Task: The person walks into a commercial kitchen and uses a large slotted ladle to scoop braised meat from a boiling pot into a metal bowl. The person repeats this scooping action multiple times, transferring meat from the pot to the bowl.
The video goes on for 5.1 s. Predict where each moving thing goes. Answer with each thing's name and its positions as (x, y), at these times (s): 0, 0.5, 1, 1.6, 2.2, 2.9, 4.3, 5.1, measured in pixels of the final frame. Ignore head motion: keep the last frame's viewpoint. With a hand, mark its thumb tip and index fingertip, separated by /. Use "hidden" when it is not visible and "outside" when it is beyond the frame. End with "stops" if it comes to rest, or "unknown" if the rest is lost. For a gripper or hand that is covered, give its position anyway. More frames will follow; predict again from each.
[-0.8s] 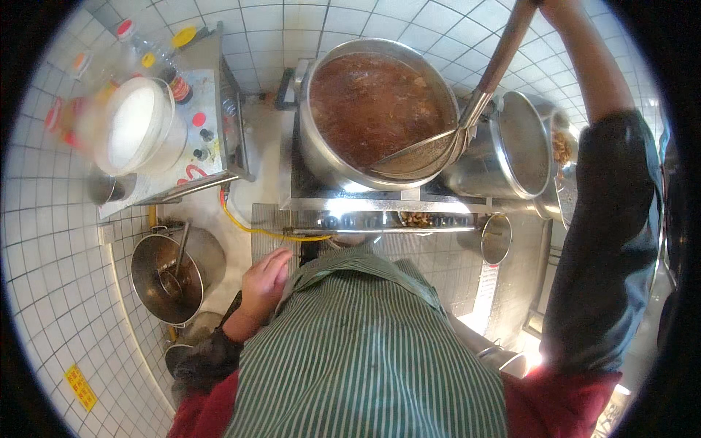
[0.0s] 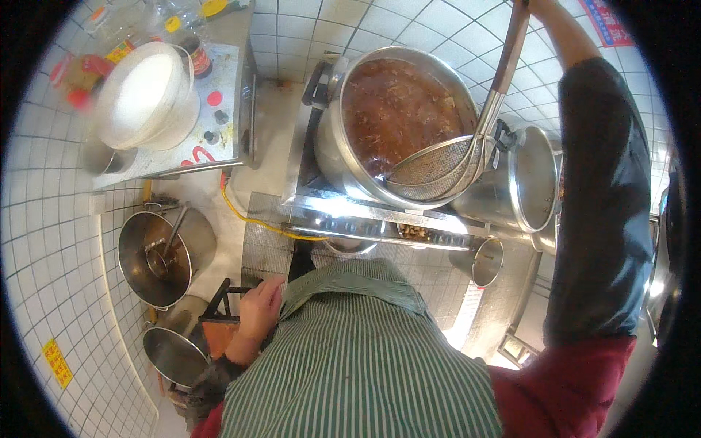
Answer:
large wire skimmer ladle with wooden handle: (487, 115) (448, 112) (449, 133) (486, 199) (503, 220) (510, 208) (469, 239) (474, 200)
scoop of braised meat chunks: hidden hidden hidden hidden hidden hidden (448, 163) (404, 138)
left hand: (278, 291)/(282, 281) (270, 313)/(270, 302) (270, 301)/(270, 291) (281, 291)/(284, 282) (300, 309)/(304, 300) (302, 297)/(308, 287) (477, 243)/(480, 251) (495, 192)/(499, 197)
right hand: outside outside outside/(469, 15) (544, 134)/(548, 150) (525, 183)/(530, 175) (596, 132)/(586, 145) (504, 327)/(509, 323) (579, 217)/(563, 224)

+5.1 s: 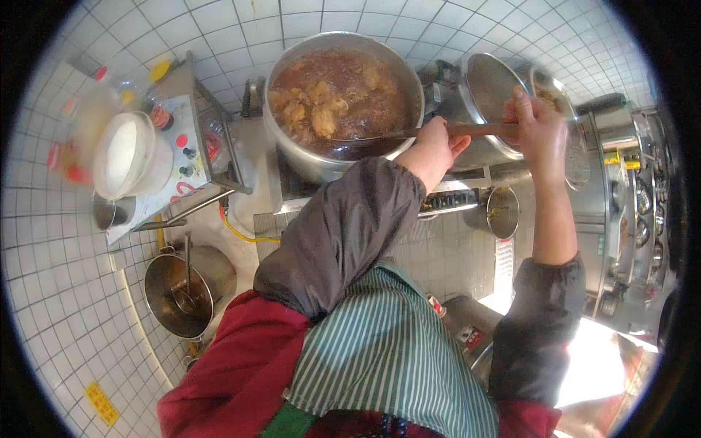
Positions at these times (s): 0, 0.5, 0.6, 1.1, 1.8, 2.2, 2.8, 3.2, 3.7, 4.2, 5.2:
large wire skimmer ladle with wooden handle: (410, 134) (394, 151) (390, 153) (382, 164) (379, 155) (377, 167) (377, 165) (381, 169) (379, 170) (374, 156) (379, 170)
scoop of braised meat chunks: (315, 107) (327, 102) (332, 100) (340, 102) (339, 92) (343, 98) (352, 94) (362, 98) (358, 93) (349, 85) (354, 90)
left hand: (441, 121)/(448, 125) (423, 152)/(428, 156) (415, 153)/(419, 159) (405, 176)/(409, 182) (402, 167)/(405, 174) (397, 179)/(400, 185) (393, 180)/(394, 187) (399, 183)/(393, 190) (404, 203)/(402, 210) (395, 178)/(394, 187) (401, 191)/(400, 204)
right hand: (516, 91)/(510, 112) (469, 192)/(468, 185) (456, 201)/(454, 190) (430, 251)/(429, 233) (422, 227)/(419, 209) (413, 252)/(414, 253) (399, 262)/(395, 248) (406, 267)/(404, 256) (410, 288)/(405, 257) (413, 269)/(406, 237) (412, 280)/(416, 262)

